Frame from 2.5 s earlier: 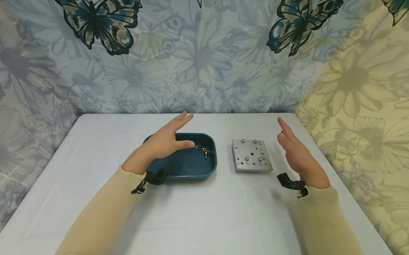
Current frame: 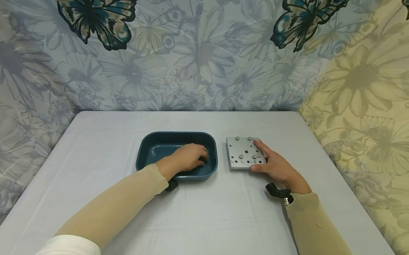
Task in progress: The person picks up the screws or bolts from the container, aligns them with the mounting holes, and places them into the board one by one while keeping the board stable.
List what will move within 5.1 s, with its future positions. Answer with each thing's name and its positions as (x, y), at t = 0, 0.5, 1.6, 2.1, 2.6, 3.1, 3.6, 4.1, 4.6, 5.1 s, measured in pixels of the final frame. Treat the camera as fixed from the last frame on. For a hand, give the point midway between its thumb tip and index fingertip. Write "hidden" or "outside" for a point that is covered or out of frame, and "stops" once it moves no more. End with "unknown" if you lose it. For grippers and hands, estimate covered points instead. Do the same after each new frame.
small silver bolt: hidden (202, 149) (227, 142) (240, 143) (244, 145) (247, 148) stops
left hand: (212, 165) (214, 151) (236, 143) (248, 142) (252, 144) (254, 146) (254, 149) (251, 150) (254, 145) (212, 144)

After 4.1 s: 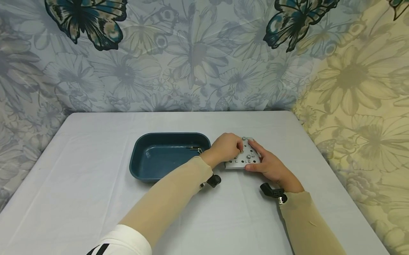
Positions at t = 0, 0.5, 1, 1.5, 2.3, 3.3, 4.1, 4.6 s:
small silver bolt: hidden hidden hidden hidden hidden hidden (201, 148) (213, 143)
left hand: (246, 150) (248, 145) (206, 144) (202, 156) (208, 162) (210, 165) (209, 149) (220, 140)

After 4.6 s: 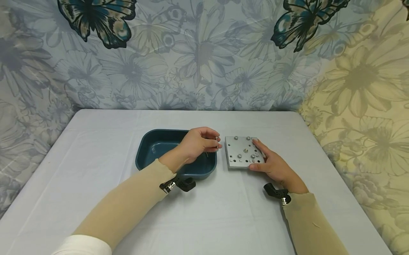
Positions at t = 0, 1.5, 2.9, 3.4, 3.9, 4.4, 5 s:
dark teal plastic tray: (176, 154) (176, 154) (176, 154) (170, 149) (165, 146) stops
small silver bolt: (218, 142) (233, 138) (230, 143) stops
left hand: (225, 140) (240, 137) (238, 140) (232, 136) (217, 118) (199, 143) (203, 148)

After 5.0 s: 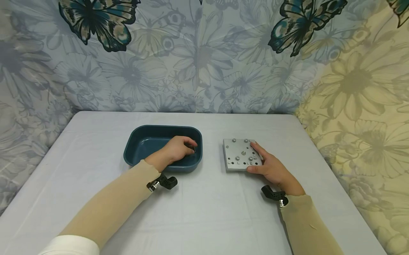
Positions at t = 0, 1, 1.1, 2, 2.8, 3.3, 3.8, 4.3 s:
small silver bolt: hidden hidden hidden hidden (194, 144) (200, 142) (215, 146) (229, 152)
left hand: (201, 150) (200, 153) (200, 154) (202, 152) (202, 145) (206, 140) (221, 145) (236, 152)

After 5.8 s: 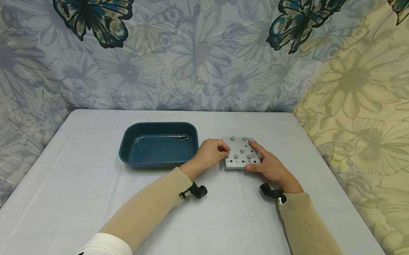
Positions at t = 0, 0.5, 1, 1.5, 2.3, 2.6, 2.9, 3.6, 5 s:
left hand: (235, 153) (235, 153) (235, 151) (206, 126) (189, 140) (190, 142) (193, 145) (195, 153) (197, 145)

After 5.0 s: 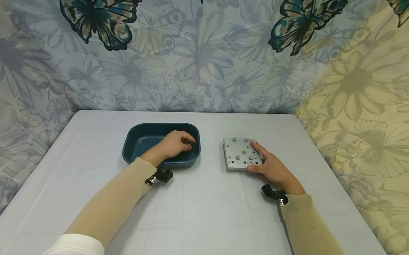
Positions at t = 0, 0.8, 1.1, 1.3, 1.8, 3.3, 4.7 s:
small silver bolt: (190, 144) (191, 138) (195, 137) (203, 137) (225, 147) (233, 158) (229, 162)
left hand: (199, 146) (198, 138) (202, 136) (210, 136) (231, 146) (241, 156) (196, 129)

